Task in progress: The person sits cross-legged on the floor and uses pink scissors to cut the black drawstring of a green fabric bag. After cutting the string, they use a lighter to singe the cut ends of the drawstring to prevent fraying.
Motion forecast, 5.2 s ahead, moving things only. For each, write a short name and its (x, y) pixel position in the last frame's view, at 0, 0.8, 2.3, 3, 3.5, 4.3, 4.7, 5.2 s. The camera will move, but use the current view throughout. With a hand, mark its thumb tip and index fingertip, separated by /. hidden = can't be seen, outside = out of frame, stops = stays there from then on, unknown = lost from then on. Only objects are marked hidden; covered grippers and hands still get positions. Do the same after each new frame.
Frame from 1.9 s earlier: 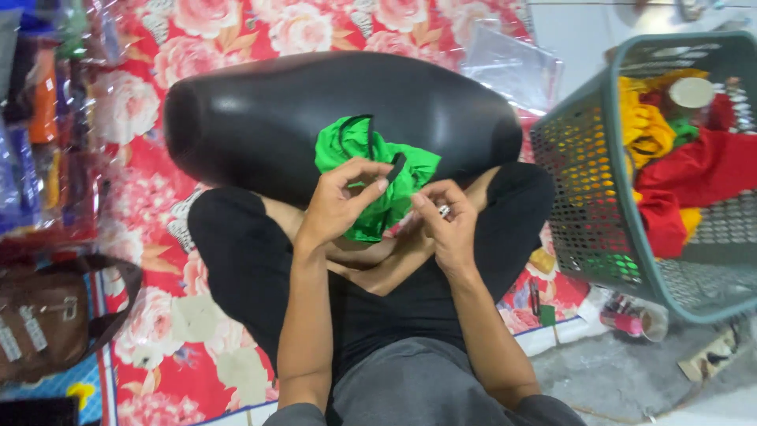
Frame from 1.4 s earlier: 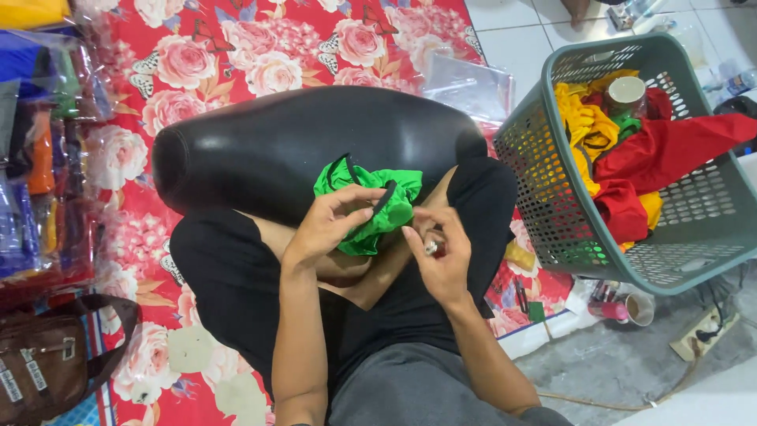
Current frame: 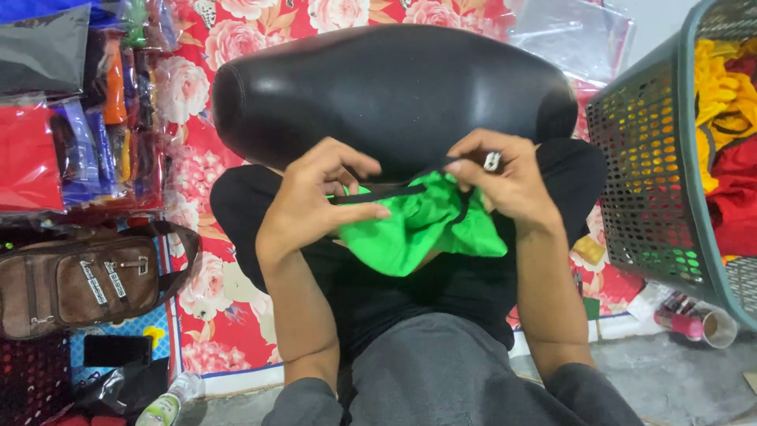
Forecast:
green fabric bag with black trim: (414, 222) (419, 135) (417, 136) (415, 139) (412, 136) (381, 86) (380, 91) (379, 82)
small pink lighter: (491, 163) (468, 66) hidden hidden hidden hidden hidden hidden
left hand: (385, 212)/(376, 161) (395, 137)/(394, 122) (413, 163)/(420, 134) (406, 153)/(414, 124) (389, 136)/(401, 129) (376, 101)/(376, 110) (379, 108)/(377, 123) (409, 114)/(407, 92)
right hand: (450, 170)/(450, 164) (429, 64)/(435, 60) (417, 161)/(426, 155) (484, 179)/(484, 192) (450, 171)/(448, 155) (434, 94)/(430, 110) (435, 104)/(436, 130) (416, 95)/(435, 119)

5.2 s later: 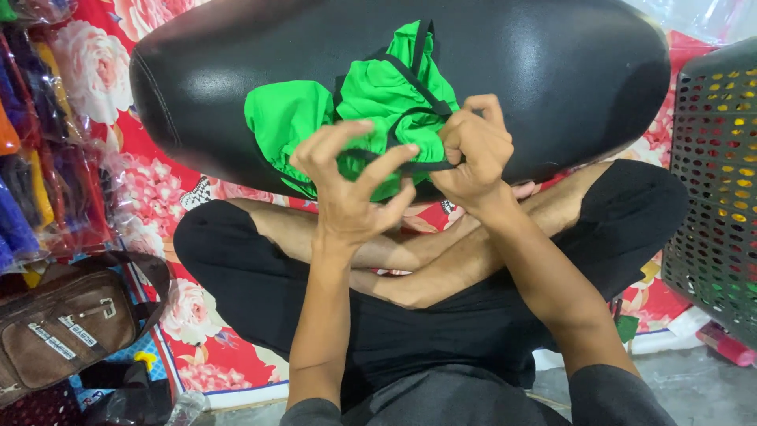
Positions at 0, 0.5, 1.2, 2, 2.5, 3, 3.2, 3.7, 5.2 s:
green fabric bag with black trim: (367, 112) (374, 117) (381, 135) (381, 144) (371, 153) (370, 168) (387, 171) (406, 160) (402, 190)
left hand: (416, 166)/(412, 146) (361, 155)/(360, 166) (362, 191)/(359, 190) (330, 185)/(322, 203) (265, 154)/(249, 142) (301, 146)/(300, 140) (360, 163)/(354, 160) (381, 199)/(370, 163) (321, 168)/(327, 183)
right hand: (428, 127)/(456, 162) (437, 145)/(429, 135) (424, 171)/(389, 132) (457, 125)/(424, 116) (475, 149)/(453, 142) (418, 192)/(406, 191) (380, 178)/(386, 126) (423, 160)/(425, 135) (465, 132)/(469, 153)

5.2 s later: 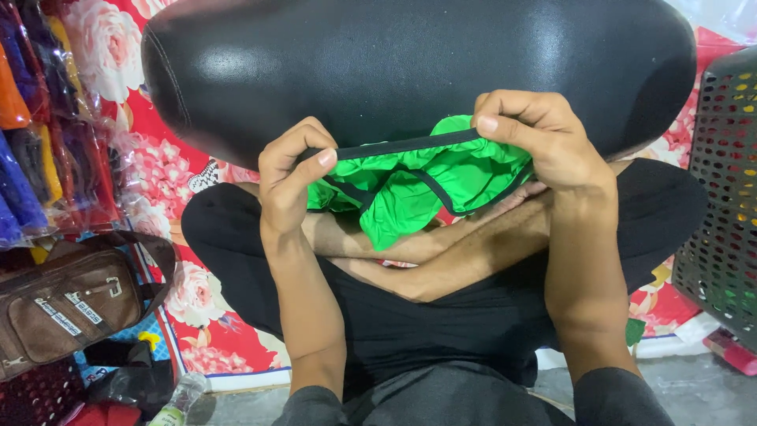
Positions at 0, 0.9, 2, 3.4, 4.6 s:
green fabric bag with black trim: (414, 178) (413, 151) (415, 120) (408, 133) (406, 140)
left hand: (332, 150)/(337, 167) (414, 150)/(415, 136) (292, 135)/(295, 139) (423, 166)/(375, 132) (309, 126)/(307, 129)
right hand: (481, 120)/(484, 142) (455, 150)/(467, 144) (521, 110)/(526, 99) (478, 121)/(475, 128) (492, 76)/(483, 76)

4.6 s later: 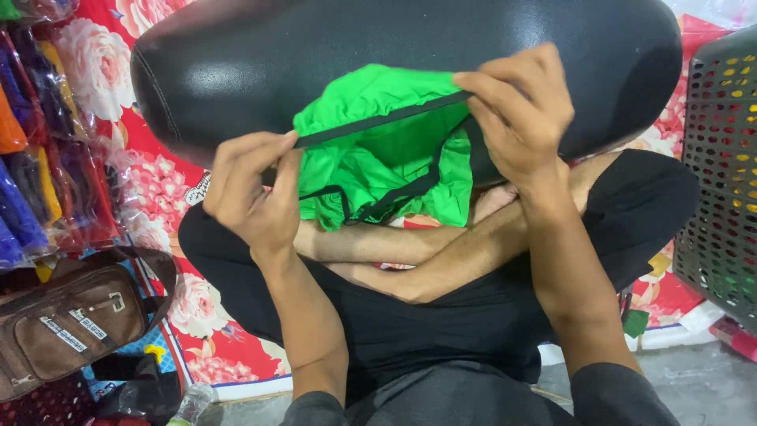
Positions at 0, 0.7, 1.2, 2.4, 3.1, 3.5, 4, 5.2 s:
green fabric bag with black trim: (388, 144) (387, 171) (388, 172) (357, 160) (393, 148) (427, 157) (408, 202) (305, 344)
left hand: (293, 136)/(289, 139) (306, 142)/(314, 151) (307, 145)/(313, 155) (289, 141)/(283, 144) (288, 153)/(282, 152) (359, 156)/(345, 151) (318, 188)/(305, 197) (188, 314)/(223, 319)
right hand: (469, 78)/(460, 78) (450, 109)/(463, 133) (453, 117)/(462, 135) (374, 167)/(390, 162) (490, 114)/(501, 110) (525, 110)/(549, 101) (511, 160)/(547, 141) (433, 312)/(432, 325)

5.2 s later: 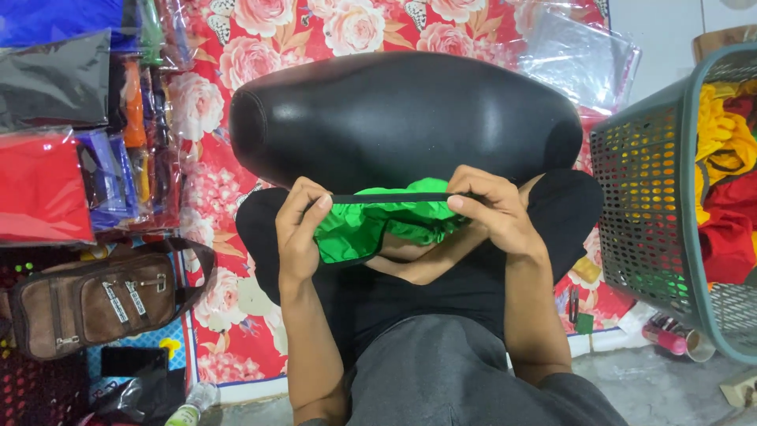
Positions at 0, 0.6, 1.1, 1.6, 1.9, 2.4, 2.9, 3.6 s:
green fabric bag with black trim: (381, 220) (405, 208) (417, 174) (412, 172) (409, 176) (404, 171) (409, 171) (413, 172)
left hand: (325, 194)/(333, 210) (348, 173)/(351, 185) (380, 140)/(381, 141) (360, 127)/(365, 124) (368, 128)/(373, 126) (464, 201)/(446, 181) (450, 193)/(446, 185) (451, 187)/(449, 185)
right hand: (450, 197)/(448, 212) (470, 203)/(454, 187) (453, 193)/(469, 172) (452, 196)/(452, 187) (443, 210)/(447, 197) (448, 201)/(462, 193) (456, 190)/(456, 183) (461, 194)/(460, 183)

